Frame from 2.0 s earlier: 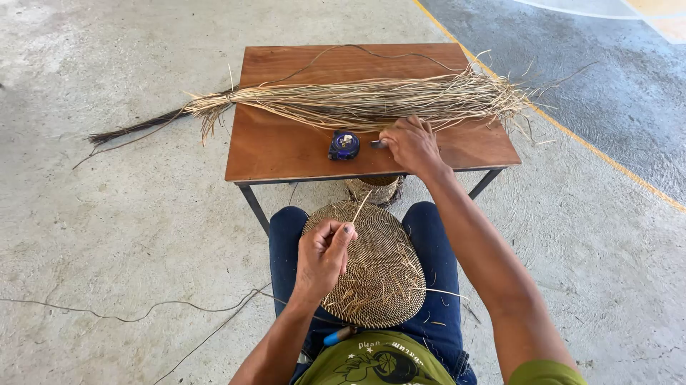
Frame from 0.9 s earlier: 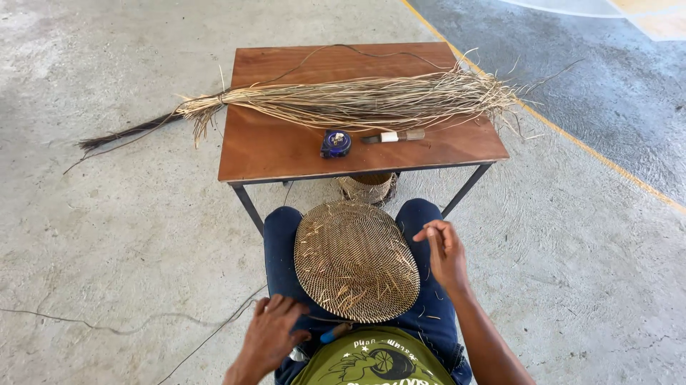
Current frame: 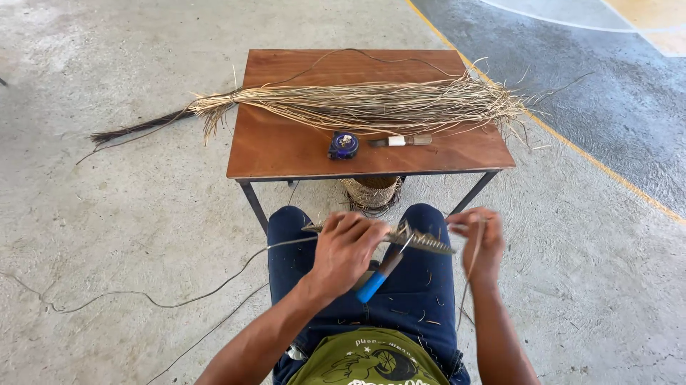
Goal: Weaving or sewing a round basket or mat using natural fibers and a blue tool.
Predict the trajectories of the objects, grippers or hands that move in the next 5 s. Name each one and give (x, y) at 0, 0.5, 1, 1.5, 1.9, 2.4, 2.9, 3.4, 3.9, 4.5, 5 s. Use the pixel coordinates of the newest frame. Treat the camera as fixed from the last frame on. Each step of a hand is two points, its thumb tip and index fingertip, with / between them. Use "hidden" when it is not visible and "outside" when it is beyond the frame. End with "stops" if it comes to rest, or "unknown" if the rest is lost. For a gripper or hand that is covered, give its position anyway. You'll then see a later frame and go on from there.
round woven mat: (384, 236) (393, 223) (383, 225) (388, 223) (386, 224) (387, 224) (387, 224) (386, 224) (389, 214) (384, 213) (382, 218)
blue-handled awl: (381, 275) (400, 250) (407, 262) (463, 250) (464, 243) (465, 248) (465, 250) (467, 253) (468, 256) (468, 260) (559, 299)
light fiber strand: (472, 262) (454, 276) (439, 270) (441, 253) (437, 249) (456, 248) (445, 252) (462, 248) (484, 184) (439, 212) (410, 302)
left hand: (382, 238)/(387, 228) (402, 214)/(402, 202) (416, 220)/(415, 211) (420, 216)/(419, 206) (415, 221)/(423, 209) (417, 223)/(421, 210) (417, 225)/(422, 211) (422, 221)/(421, 210) (438, 186)/(436, 182) (433, 193)/(430, 187) (426, 205)/(432, 193)
right hand: (480, 215)/(472, 215) (423, 251)/(418, 249) (423, 237)/(411, 236) (460, 209)/(453, 203) (453, 200)/(445, 193) (449, 202)/(444, 195) (444, 206)/(439, 200) (440, 214)/(435, 208) (444, 207)/(453, 193) (479, 231)/(476, 230) (593, 251)/(579, 233)

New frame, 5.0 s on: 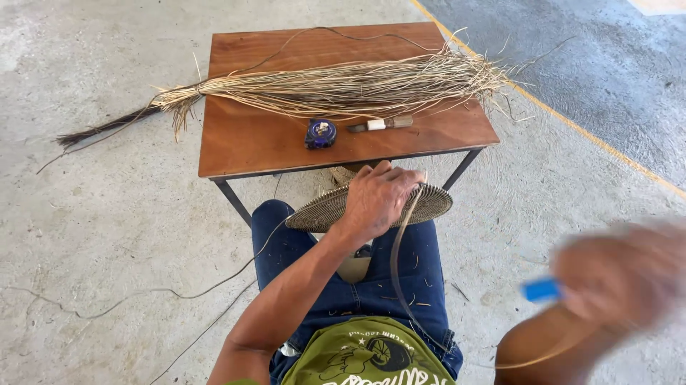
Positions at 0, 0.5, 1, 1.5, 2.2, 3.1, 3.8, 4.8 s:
blue-handled awl: (552, 289) (454, 231) (456, 234) (462, 238) hidden hidden hidden (584, 330)
light fiber strand: (401, 294) (434, 268) (455, 279) (454, 287) (461, 315) (457, 124) (459, 248) (525, 275)
left hand: (414, 190)/(420, 177) (410, 201)/(419, 187) (405, 201)/(418, 187) (413, 203)/(410, 193) (413, 219)/(412, 212) (412, 191)/(411, 185) (411, 204)/(411, 196) (411, 195)/(409, 187)
right hand: (586, 232)/(572, 215) (439, 184)/(439, 181) (434, 185)/(434, 183) (431, 187)/(426, 186) (422, 209)/(421, 210) (435, 195)/(433, 192) (430, 226)/(423, 219) (673, 355)/(662, 336)

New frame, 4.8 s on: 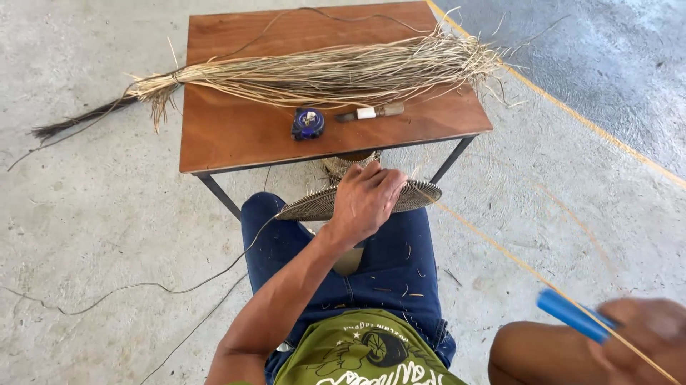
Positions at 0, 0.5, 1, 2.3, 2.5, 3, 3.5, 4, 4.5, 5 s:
blue-handled awl: (579, 318) (602, 309) (628, 299) hidden hidden (634, 363) (450, 221) stops
light fiber strand: (520, 264) (563, 238) (617, 204) (522, 193) (486, 174) (425, 129) (413, 226) (474, 265) (511, 246) (506, 255)
left hand: (405, 187)/(402, 179) (403, 189)/(401, 182) (402, 181)/(401, 172) (413, 160)/(406, 154) (413, 157)/(405, 154) (411, 163)/(404, 158) (407, 190)/(403, 180) (409, 194)/(404, 184) stops

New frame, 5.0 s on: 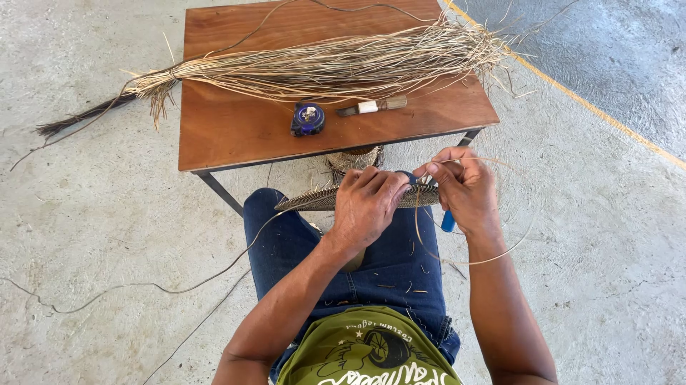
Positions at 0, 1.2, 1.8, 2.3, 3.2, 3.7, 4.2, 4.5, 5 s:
round woven mat: (360, 197) (360, 198) (363, 187) (363, 185) (366, 185) (364, 186) stops
blue-handled awl: (450, 217) (457, 221) (641, 215) hidden hidden hidden hidden (435, 204) (517, 239)
light fiber strand: (509, 249) (507, 255) (427, 113) (519, 111) (439, 98) (433, 107) (431, 98) (431, 103) (497, 197)
left hand: (408, 189)/(404, 181) (410, 190)/(404, 180) (402, 154)/(402, 142) (402, 150)/(395, 147) (413, 146)/(434, 126) (409, 142)/(428, 123) (407, 145)/(429, 123) (411, 145)/(431, 125) (407, 139)/(427, 120)
right hand: (432, 164)/(437, 160) (419, 177)/(423, 160) outside (421, 165)/(428, 152) (431, 144)/(435, 136) (445, 164)/(444, 165) (429, 149)/(425, 144) (447, 163)/(444, 161) (579, 216)/(587, 225)

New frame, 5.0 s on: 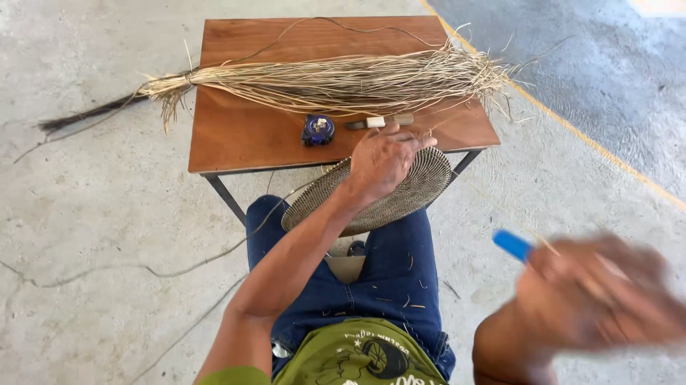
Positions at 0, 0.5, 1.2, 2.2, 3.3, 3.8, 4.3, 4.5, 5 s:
blue-handled awl: (522, 249) (490, 217) (458, 185) hidden (466, 225) (459, 211) (459, 214) (458, 215) (481, 209)
light fiber strand: (504, 209) (471, 169) (582, 145) (457, 121) (401, 239) (504, 230) (505, 228) (506, 226) (440, 117)
left hand: (415, 149)/(436, 132) (418, 155)/(439, 137) (416, 152)/(427, 137) (416, 151)/(414, 142) (424, 164)/(419, 159) (420, 180)/(418, 168) (420, 182)/(418, 170) (420, 183)/(418, 170) (415, 165)/(412, 156)
right hand: (582, 230)/(590, 239) (432, 163)/(437, 155) (463, 133)/(468, 134) (429, 156)/(436, 150) (475, 183)/(471, 176) (448, 153)/(453, 144) (443, 158)/(450, 143) (439, 161)/(445, 145) (507, 165)/(514, 162)

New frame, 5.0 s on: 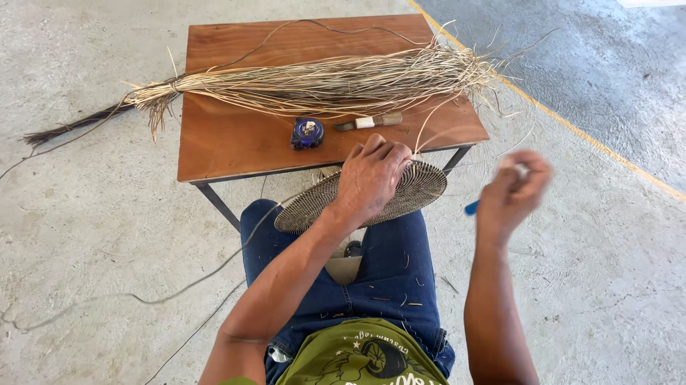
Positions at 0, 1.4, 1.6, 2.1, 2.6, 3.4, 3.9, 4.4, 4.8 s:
blue-handled awl: (477, 205) hidden hidden hidden (522, 268) (469, 197) (464, 202) (450, 212) (440, 220)
light fiber strand: (431, 115) (476, 153) (432, 113) (437, 112) (511, 233) (509, 233) (509, 270) (417, 158) (515, 202)
left hand: (409, 165)/(405, 156) (413, 162)/(430, 148) (410, 163)/(427, 148) (411, 161)/(428, 144) (410, 150)/(425, 138) (409, 170)/(425, 153) (407, 177)/(404, 163) (405, 174)/(407, 159) (414, 176)/(412, 167)
right hand: (500, 161)/(507, 158) (427, 168)/(433, 159) (431, 171)/(432, 170) (419, 176)/(425, 160) (632, 290)/(624, 291) (433, 144)/(431, 144) (421, 161)/(420, 165) (427, 173)/(433, 161) (436, 164)/(438, 162)

